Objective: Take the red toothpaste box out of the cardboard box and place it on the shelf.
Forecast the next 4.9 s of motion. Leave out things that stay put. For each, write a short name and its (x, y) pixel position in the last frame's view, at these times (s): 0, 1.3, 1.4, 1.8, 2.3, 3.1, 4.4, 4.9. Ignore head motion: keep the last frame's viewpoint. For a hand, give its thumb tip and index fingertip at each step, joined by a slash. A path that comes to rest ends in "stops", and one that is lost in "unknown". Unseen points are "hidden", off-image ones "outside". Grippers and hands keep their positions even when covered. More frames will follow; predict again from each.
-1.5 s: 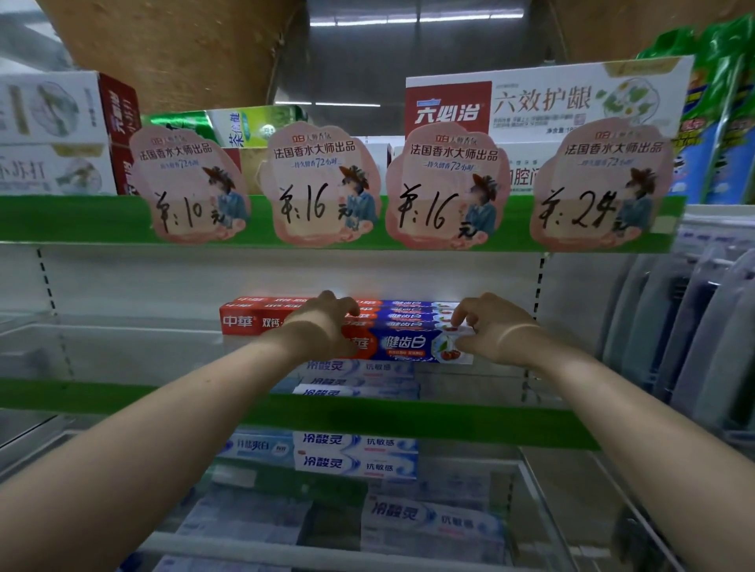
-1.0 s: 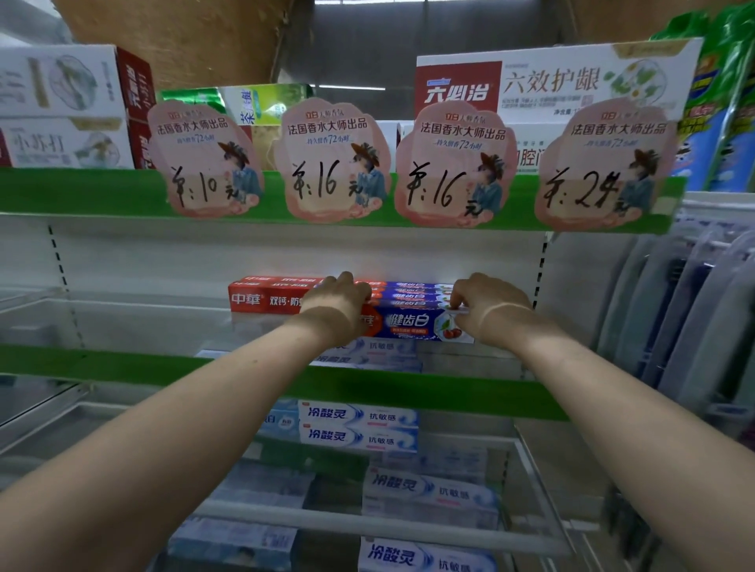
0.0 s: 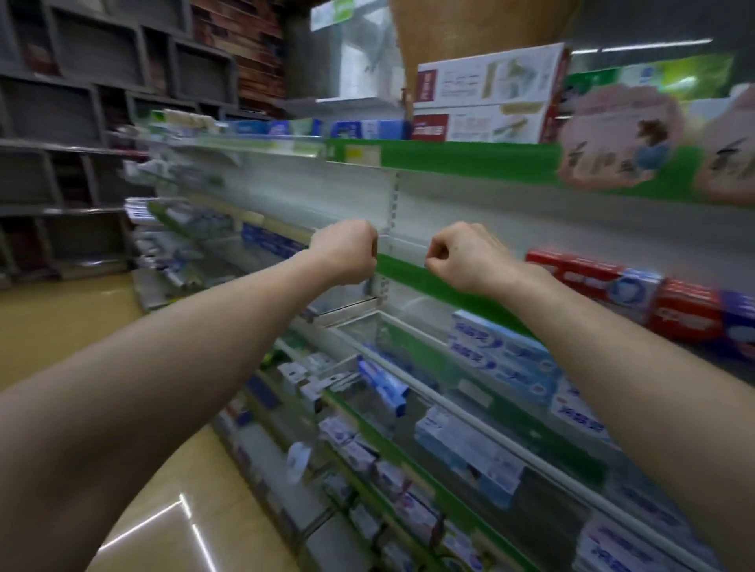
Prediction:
red toothpaste box: hidden outside outside outside outside outside outside (127, 259)
left hand: (366, 254)/(373, 258) outside outside outside outside outside outside (108, 261)/(115, 241)
right hand: (432, 255)/(429, 265) outside outside outside outside outside outside (132, 267)/(148, 246)

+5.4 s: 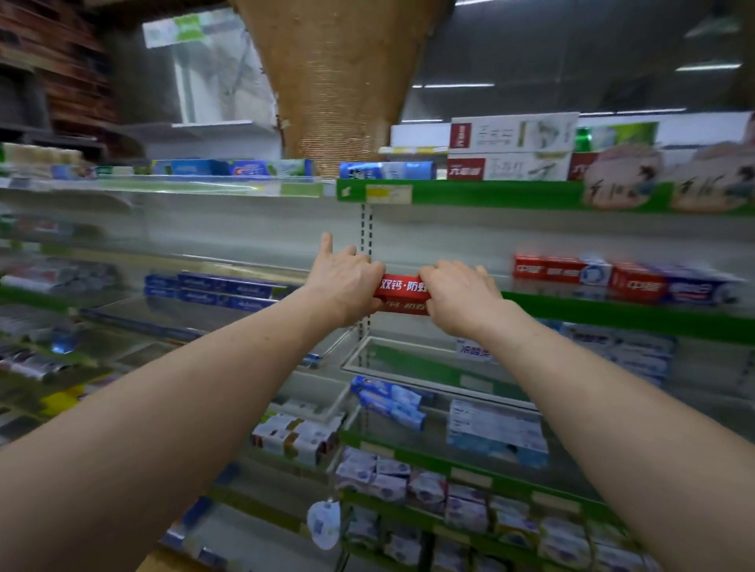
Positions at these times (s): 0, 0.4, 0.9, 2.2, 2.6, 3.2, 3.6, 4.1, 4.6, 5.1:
red toothpaste box: (401, 294) (459, 271) (537, 261) (564, 267) (566, 271) (566, 273) (567, 272) stops
left hand: (391, 299)/(376, 276) (448, 275)/(437, 255) (523, 263)/(518, 250) (550, 268)/(547, 258) (541, 269)/(545, 260) (533, 278)/(525, 265) (542, 278)/(544, 261) (550, 272)/(550, 262) (593, 247)/(594, 236) (490, 314)/(489, 301)
right hand: (426, 297)/(421, 279) (480, 276)/(476, 260) (577, 264)/(559, 236) (598, 267)/(592, 258) (602, 272)/(595, 266) (608, 274)/(597, 260) (594, 269)/(589, 260) (594, 269)/(587, 258) (615, 235)/(612, 232) (549, 303)/(549, 304)

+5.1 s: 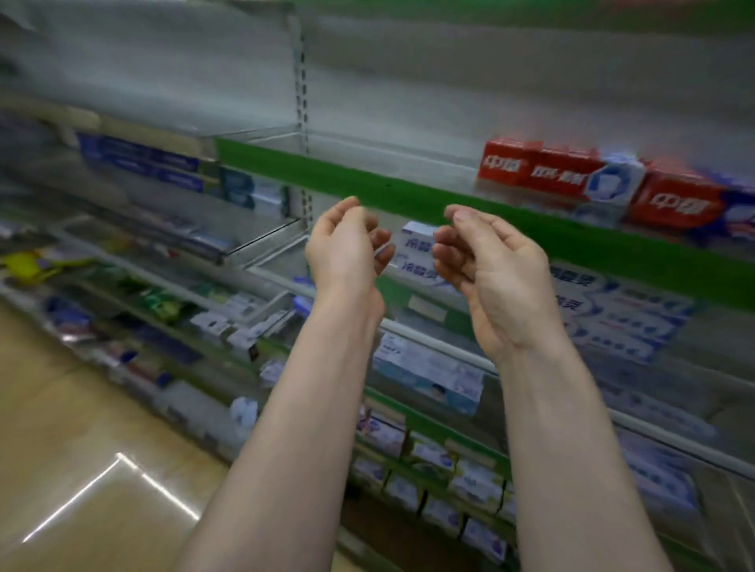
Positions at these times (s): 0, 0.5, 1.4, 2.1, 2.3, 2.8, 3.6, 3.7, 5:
left hand: (363, 222)/(360, 199) outside unknown
right hand: (451, 212)/(443, 213) (8, 267)/outside unknown

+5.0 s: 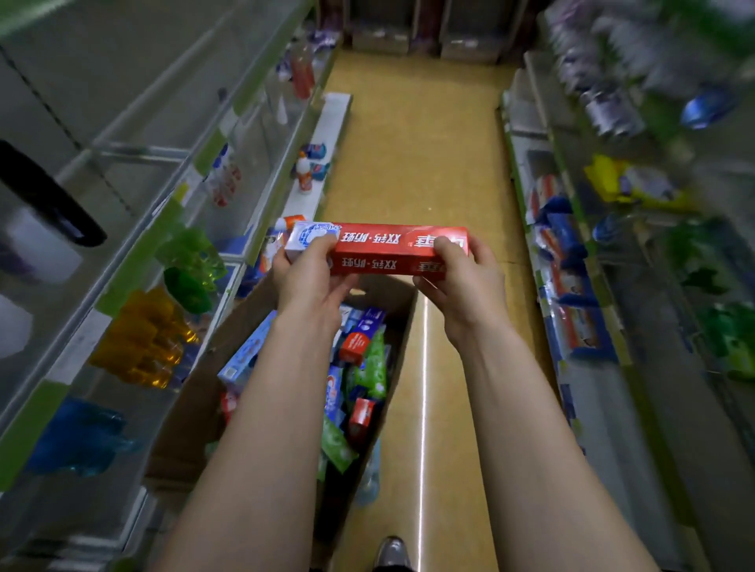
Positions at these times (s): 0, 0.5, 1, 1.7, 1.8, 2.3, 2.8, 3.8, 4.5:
red toothpaste box: (377, 249) (545, 208) hidden hidden hidden hidden hidden hidden hidden
left hand: (335, 238)/(308, 238) (475, 174)/(441, 151) unknown
right hand: (437, 240)/(452, 230) (666, 237)/(693, 229) unknown

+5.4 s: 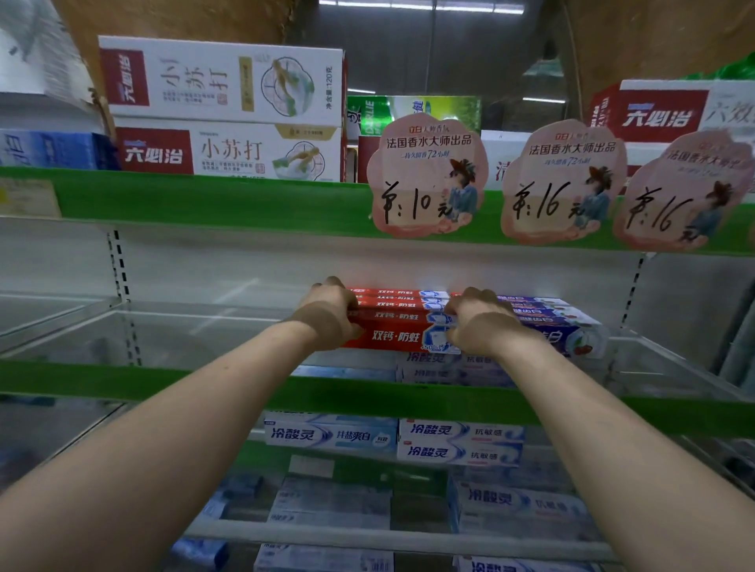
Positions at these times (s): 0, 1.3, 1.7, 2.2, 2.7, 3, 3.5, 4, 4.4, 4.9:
left hand: (361, 327)/(354, 309) (349, 324)/(352, 300) (361, 323)/(363, 300) (377, 316)/(372, 297) (273, 445)/(277, 442) outside/(108, 569) unknown
right hand: (459, 328)/(450, 312) (439, 324)/(428, 308) (435, 327)/(426, 309) (420, 320)/(420, 310) (316, 448)/(309, 461) outside unknown

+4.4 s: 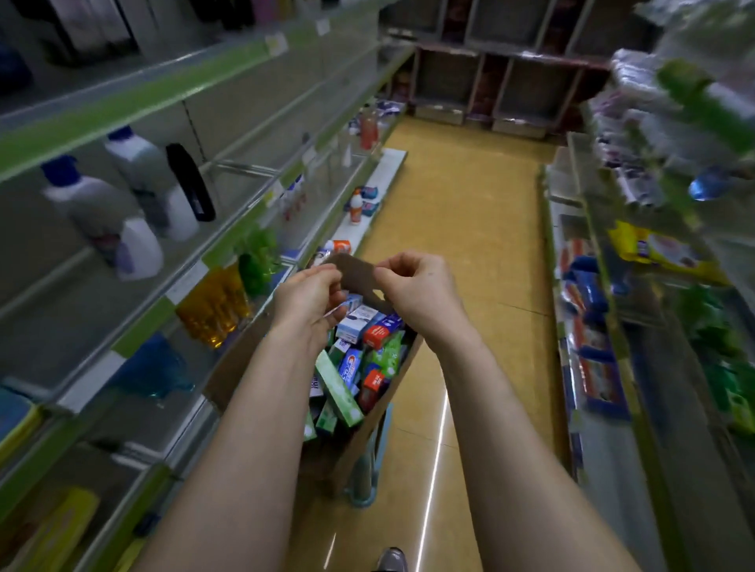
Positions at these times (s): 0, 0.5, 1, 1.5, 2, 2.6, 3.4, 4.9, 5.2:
red toothpaste box: (277, 391) (277, 391) (277, 391) (272, 385) (271, 373) (310, 322) (540, 363) hidden hidden
left hand: (339, 276)/(340, 266) (277, 327)/(276, 323) (259, 363)/(256, 360) (269, 382)/(271, 387) (272, 365)/(276, 367) (288, 293)/(287, 306) (488, 319)/(477, 305) unknown
right hand: (374, 270)/(370, 281) (312, 299)/(313, 307) (274, 375)/(273, 374) (268, 399)/(281, 398) (258, 372)/(274, 368) (325, 299)/(338, 297) (632, 441)/(672, 424) unknown

